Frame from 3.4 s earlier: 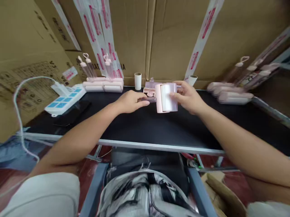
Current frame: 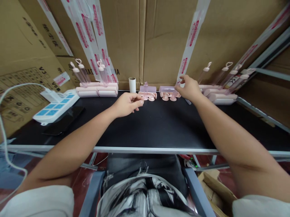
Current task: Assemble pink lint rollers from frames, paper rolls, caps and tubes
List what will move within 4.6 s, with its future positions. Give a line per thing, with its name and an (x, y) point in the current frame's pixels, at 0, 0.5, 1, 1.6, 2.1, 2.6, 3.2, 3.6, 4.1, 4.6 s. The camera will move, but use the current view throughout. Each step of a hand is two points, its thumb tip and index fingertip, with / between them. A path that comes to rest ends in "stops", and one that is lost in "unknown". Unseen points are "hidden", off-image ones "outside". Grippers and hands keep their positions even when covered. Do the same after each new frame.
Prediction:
translucent purple handle tube: (178, 86) (180, 85) (152, 110) (144, 109) (143, 108) (144, 109) (145, 112) (144, 112) (140, 113) (140, 113)
pink heart-loop cap: hidden hidden hidden hidden (155, 103) (156, 106) (155, 111) (154, 111) (151, 113) (151, 112)
left hand: (145, 104)/(143, 103) (143, 105)/(143, 104) (154, 114)/(155, 109) (146, 112)/(145, 109) (148, 110)/(146, 110) (148, 111)/(145, 111) (147, 115)/(143, 113) (146, 115)/(142, 111) (145, 116)/(143, 114) (145, 115)/(144, 109)
right hand: (176, 87)/(178, 78) (182, 80)/(181, 77) (153, 100)/(154, 103) (168, 93)/(166, 90) (152, 105)/(157, 104) (153, 109)/(152, 108) (153, 114)/(153, 112) (149, 111)/(150, 111) (171, 92)/(169, 94) (187, 87)/(186, 81)

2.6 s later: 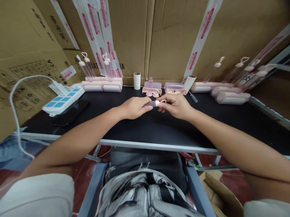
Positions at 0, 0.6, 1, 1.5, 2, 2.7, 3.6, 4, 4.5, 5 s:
translucent purple handle tube: (148, 104) (148, 108) (148, 108) (144, 109) (144, 108) hidden (146, 108) stops
pink heart-loop cap: (160, 102) (160, 107) (158, 107) (154, 109) stops
white paper roll: (189, 83) (189, 83) (189, 83) (189, 83) (189, 82) (162, 88) (145, 91) (148, 95) (150, 98) (150, 97)
round pink end cap: (179, 95) (179, 95) (179, 95) (179, 95) (179, 95) hidden (177, 100) (175, 102) (166, 96) (159, 93)
left hand: (152, 108)/(148, 107) (150, 112)/(147, 109) (150, 111)/(146, 107) (148, 113)/(146, 110) (148, 111)/(148, 106) (155, 108)/(153, 82) (151, 100)/(148, 89) (153, 105)/(150, 94) (151, 106)/(155, 92) (150, 105)/(151, 91)
right hand: (157, 105)/(156, 104) (157, 109)/(157, 108) (153, 107)/(154, 107) (177, 89)/(174, 91) (194, 84)/(193, 78) (168, 84)/(176, 89) (175, 103)/(173, 96) (173, 104)/(175, 104) (161, 97)/(167, 97) (159, 100)/(153, 92)

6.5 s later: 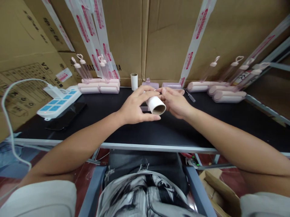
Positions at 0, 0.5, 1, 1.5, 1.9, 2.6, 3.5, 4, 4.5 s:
white paper roll: (155, 104) (142, 90) (143, 93) (148, 100) (148, 100) (143, 96) (136, 90) (141, 95) (144, 99)
round pink end cap: hidden (168, 98) (165, 96) (156, 98) (155, 99) (145, 96) (140, 104) hidden hidden
pink roller frame: (178, 91) (178, 91) hidden hidden hidden (171, 91) (176, 84) (167, 109) (161, 113)
left hand: (159, 121)/(160, 96) (148, 97)/(144, 86) (151, 101)/(145, 90) (157, 108)/(150, 94) (157, 106)/(150, 96) (149, 93)/(145, 99) (123, 68)/(145, 94) (132, 74)/(152, 98) (136, 76)/(155, 101)
right hand: (159, 88)/(156, 92) (166, 99)/(168, 100) (162, 98)/(166, 95) (154, 106)/(160, 108) (155, 107)/(159, 108) (165, 91)/(164, 88) (182, 83)/(182, 81) (169, 94)/(174, 95) (160, 92)/(162, 96)

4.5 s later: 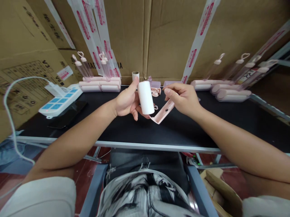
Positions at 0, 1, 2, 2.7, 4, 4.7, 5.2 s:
white paper roll: (146, 98) (154, 111) (151, 98) (151, 100) (150, 101) (150, 106) (152, 104)
pink roller frame: (164, 112) (163, 108) (159, 94) (157, 93) (157, 96) (156, 102) (156, 97)
left hand: (139, 74)/(157, 100) (161, 94)/(162, 114) (161, 111)/(152, 82) (155, 111)/(155, 84) (154, 111)/(161, 83) (155, 116)/(158, 94) (159, 118)/(156, 89)
right hand: (163, 90)/(165, 95) (171, 90)/(164, 101) (161, 108)/(153, 89) (154, 111)/(152, 87) (153, 108)/(151, 94) (149, 103)/(147, 101) (156, 98)/(147, 97)

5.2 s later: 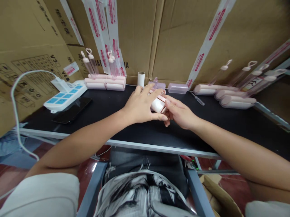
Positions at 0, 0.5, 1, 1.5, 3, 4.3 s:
translucent purple handle tube: hidden (146, 108) (146, 108) (146, 108) (146, 84) (153, 90)
pink heart-loop cap: hidden (159, 109) (159, 109) (159, 109) (138, 64) (137, 73)
white paper roll: (157, 105) (164, 92) (162, 94) (164, 94) (170, 102) (167, 112)
pink roller frame: (162, 98) (169, 83) (167, 83) (169, 85) (171, 94) (165, 105)
left hand: (163, 119)/(162, 91) (154, 89)/(154, 75) (160, 95)/(157, 80) (159, 100)/(156, 85) (154, 80)/(145, 83) (166, 97)/(152, 86)
right hand: (163, 100)/(153, 98) (173, 95)/(166, 86) (172, 94)/(165, 95) (172, 94)/(172, 93) (172, 97)/(178, 87) (173, 103)/(172, 93)

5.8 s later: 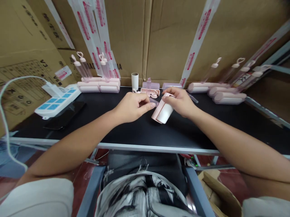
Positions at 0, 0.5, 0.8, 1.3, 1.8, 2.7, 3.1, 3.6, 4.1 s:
translucent purple handle tube: (150, 101) (146, 109) (144, 107) (141, 100) (142, 101) (145, 103) (147, 108) (172, 88) (199, 68)
pink heart-loop cap: (136, 92) hidden hidden hidden hidden hidden hidden (125, 105) (204, 48)
white paper roll: (166, 113) (162, 110) (161, 108) (157, 97) (157, 99) (162, 101) hidden hidden hidden
pink roller frame: (159, 108) (154, 109) (153, 107) (149, 98) (151, 100) (153, 102) (156, 107) (159, 109) (194, 86)
translucent purple roller cover: (172, 86) (170, 88) (174, 91) (169, 94) (164, 98) (162, 102) (161, 106) (182, 98) (195, 92)
left hand: (155, 105)/(147, 109) (148, 112)/(146, 110) (146, 111)/(145, 108) (143, 104)/(143, 101) (145, 106)/(144, 103) (147, 107)/(147, 104) (148, 110)/(145, 109) (152, 107)/(151, 110) (154, 106)/(154, 104)
right hand: (159, 99)/(163, 95) (169, 89)/(169, 83) (169, 95)/(171, 85) (166, 94)/(166, 84) (162, 96)/(161, 88) (157, 101)/(156, 89) (153, 110)/(147, 100) (155, 111)/(153, 106) (194, 80)/(196, 75)

